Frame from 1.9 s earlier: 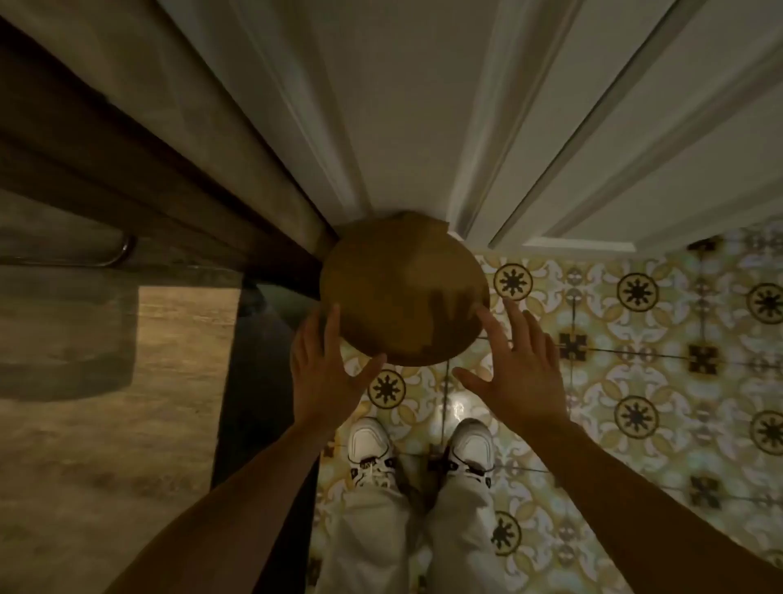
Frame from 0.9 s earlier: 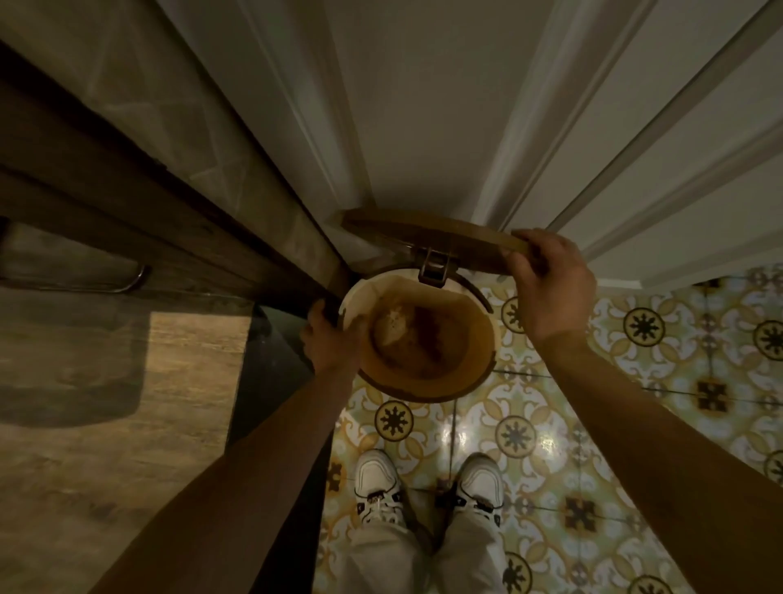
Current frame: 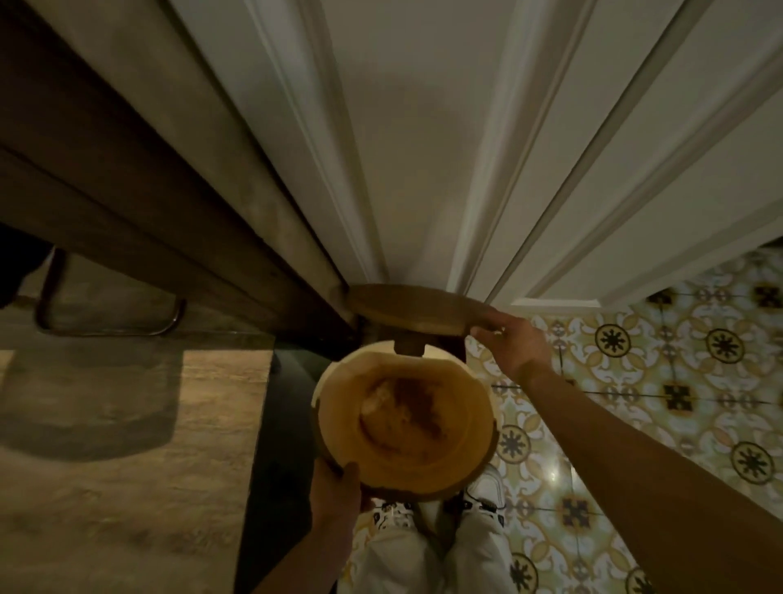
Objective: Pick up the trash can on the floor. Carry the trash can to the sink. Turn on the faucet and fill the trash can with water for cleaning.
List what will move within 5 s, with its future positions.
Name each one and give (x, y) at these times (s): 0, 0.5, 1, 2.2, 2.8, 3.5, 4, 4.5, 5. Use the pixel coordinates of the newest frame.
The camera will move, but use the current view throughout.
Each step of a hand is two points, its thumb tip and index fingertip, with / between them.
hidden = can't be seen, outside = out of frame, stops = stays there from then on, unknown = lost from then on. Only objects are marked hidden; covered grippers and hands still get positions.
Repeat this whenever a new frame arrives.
beige trash can bucket: (406, 420) (466, 518) hidden hidden hidden outside outside outside outside
round brown trash can lid: (422, 310) (419, 332) (419, 332) hidden hidden hidden hidden hidden hidden
left hand: (351, 464)/(344, 458) (368, 568)/(351, 550) unknown
right hand: (474, 325)/(480, 310) (583, 499)/(585, 418) unknown

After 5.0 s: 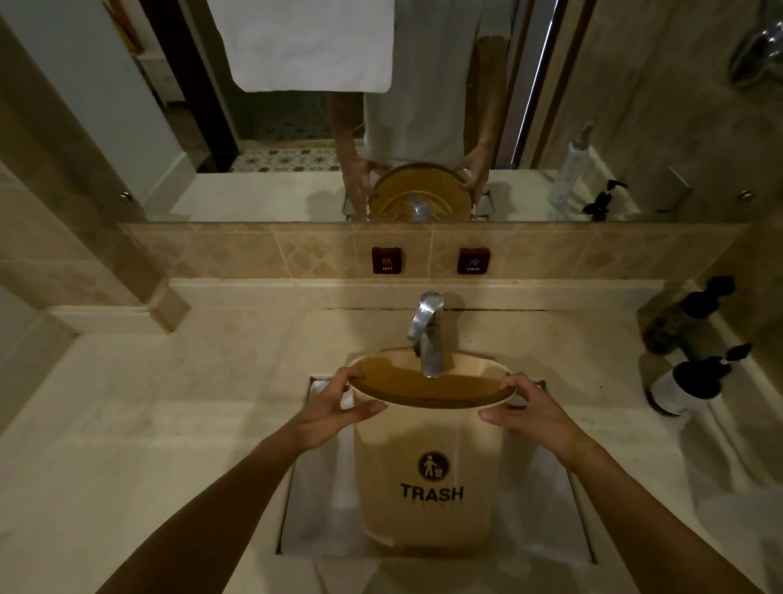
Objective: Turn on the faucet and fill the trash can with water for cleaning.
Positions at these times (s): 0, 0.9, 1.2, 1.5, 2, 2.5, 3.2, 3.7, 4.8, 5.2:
left hand: (378, 403)/(368, 377) (423, 318)/(426, 337) (430, 302)/(425, 326) (423, 296)/(421, 325) (413, 400)/(391, 384) (412, 401)/(388, 388) stops
right hand: (481, 413)/(494, 395) (489, 375)/(486, 379) (488, 377)/(489, 391) (484, 373)/(481, 378) (459, 401)/(471, 396) (457, 399)/(471, 387) stops

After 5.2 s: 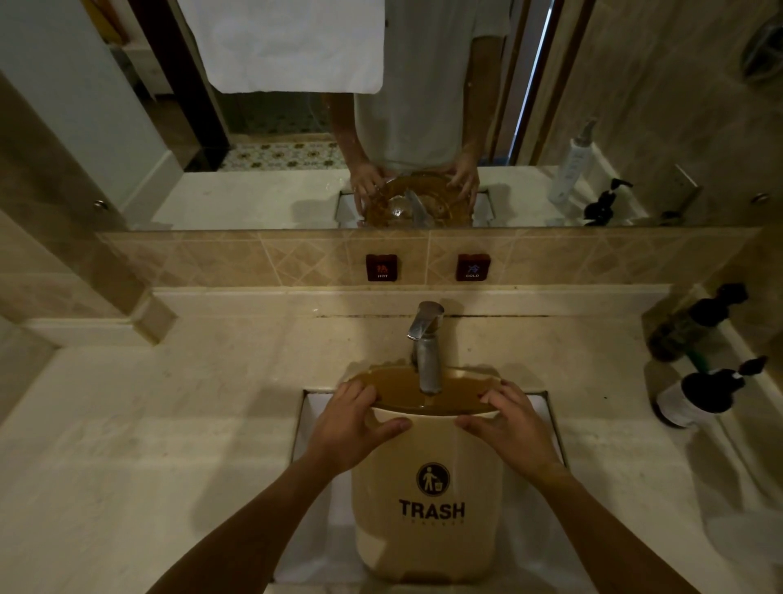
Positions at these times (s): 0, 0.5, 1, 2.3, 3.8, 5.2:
left hand: (408, 421)/(382, 408) (408, 422)/(381, 407) (407, 422)/(381, 409) (406, 421)/(380, 409) (406, 421)/(380, 409) (423, 330)/(425, 345)

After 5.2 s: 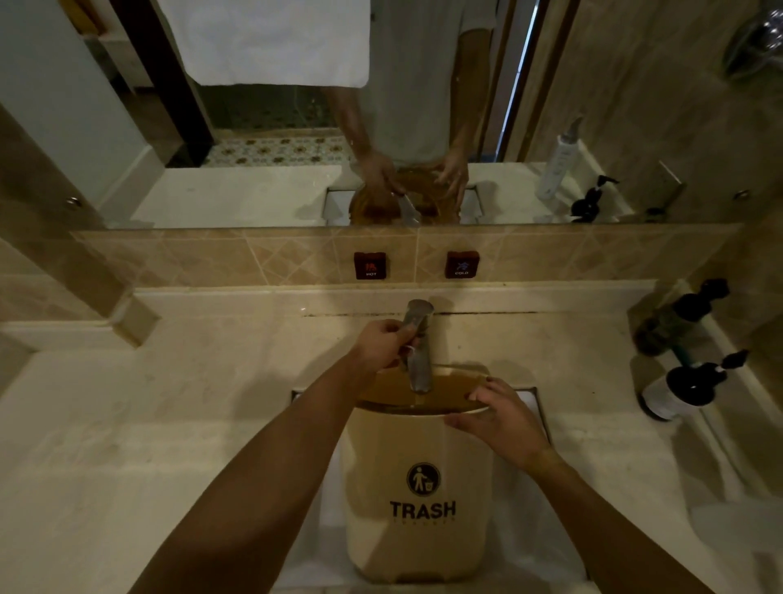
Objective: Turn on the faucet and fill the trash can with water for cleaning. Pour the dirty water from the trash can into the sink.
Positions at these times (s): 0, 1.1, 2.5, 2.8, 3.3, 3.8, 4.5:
beige trash can bucket: (420, 475) (335, 491) (441, 561) (458, 503) (438, 508) (437, 536) (442, 551)
chrome faucet lever: (415, 317) (410, 355) stops
left hand: (413, 329)/(415, 344) (390, 418)/(337, 381) (397, 518)/(342, 452) (406, 485)/(356, 426) (396, 498)/(345, 436) (386, 511)/(347, 449) (368, 503)/(328, 477)
right hand: (447, 419)/(465, 411) (407, 431)/(421, 444) (486, 515)/(535, 470) (504, 487)/(543, 441) (487, 502)/(529, 468) (473, 537)/(521, 489) (450, 523)/(507, 499)

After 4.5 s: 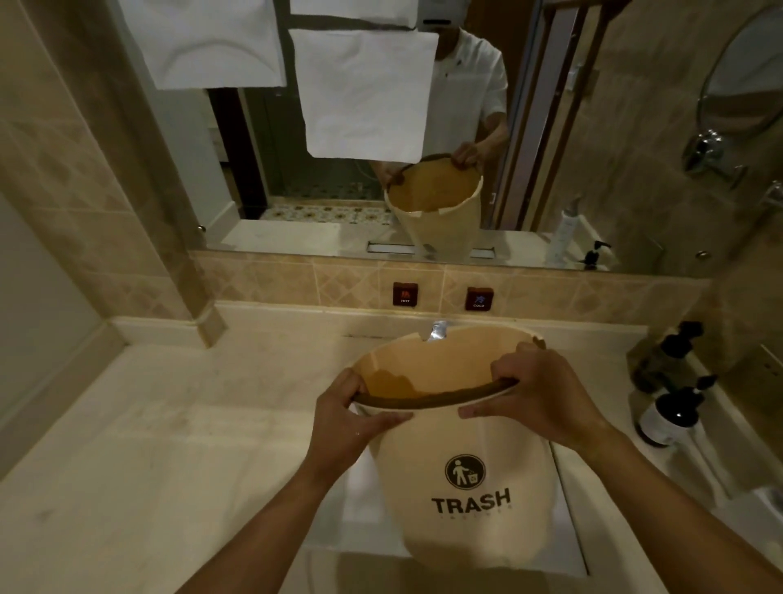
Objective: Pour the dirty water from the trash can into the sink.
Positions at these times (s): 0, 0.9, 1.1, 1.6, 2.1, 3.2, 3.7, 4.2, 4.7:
beige trash can bucket: (459, 443) (522, 465) (534, 469) (488, 440) (467, 433) (445, 428) (453, 433) (465, 439) (459, 438)
left hand: (408, 414)/(381, 398) (444, 429)/(431, 420) (438, 438)/(427, 435) (443, 426)/(425, 389) (439, 428)/(418, 391) (432, 412)/(415, 379) (430, 421)/(411, 377) (439, 426)/(427, 382) (433, 428)/(423, 387)
right hand: (465, 421)/(503, 404) (491, 416)/(530, 399) (478, 412)/(514, 394) (491, 427)/(527, 410) (488, 441)/(531, 428) (483, 416)/(502, 419) (482, 420)/(506, 420) (493, 426)/(525, 428) (485, 428)/(514, 427)

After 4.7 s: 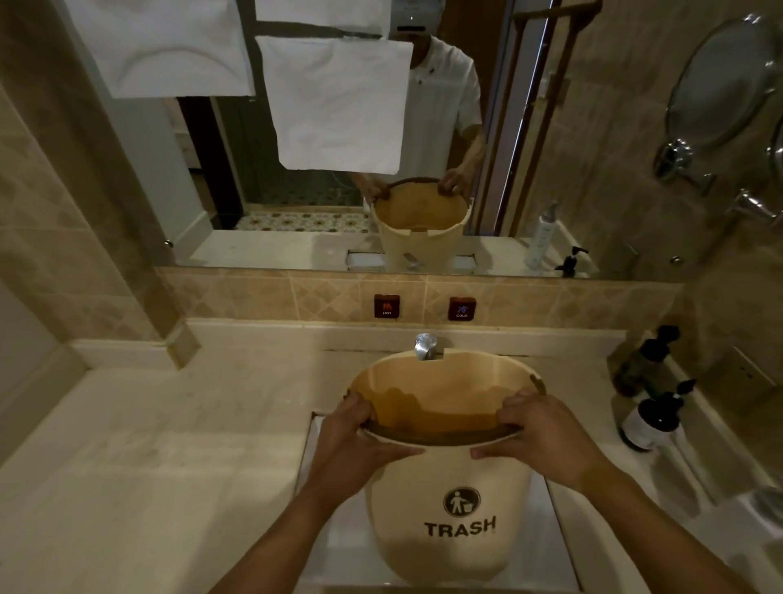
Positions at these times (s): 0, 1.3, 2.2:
beige trash can bucket: (447, 465) (366, 461) (351, 493)
left hand: (420, 455)/(408, 412) (393, 472)/(368, 428) (423, 475)/(401, 429)
right hand: (474, 455)/(503, 450) (406, 509)/(419, 507) (408, 520)/(420, 551)

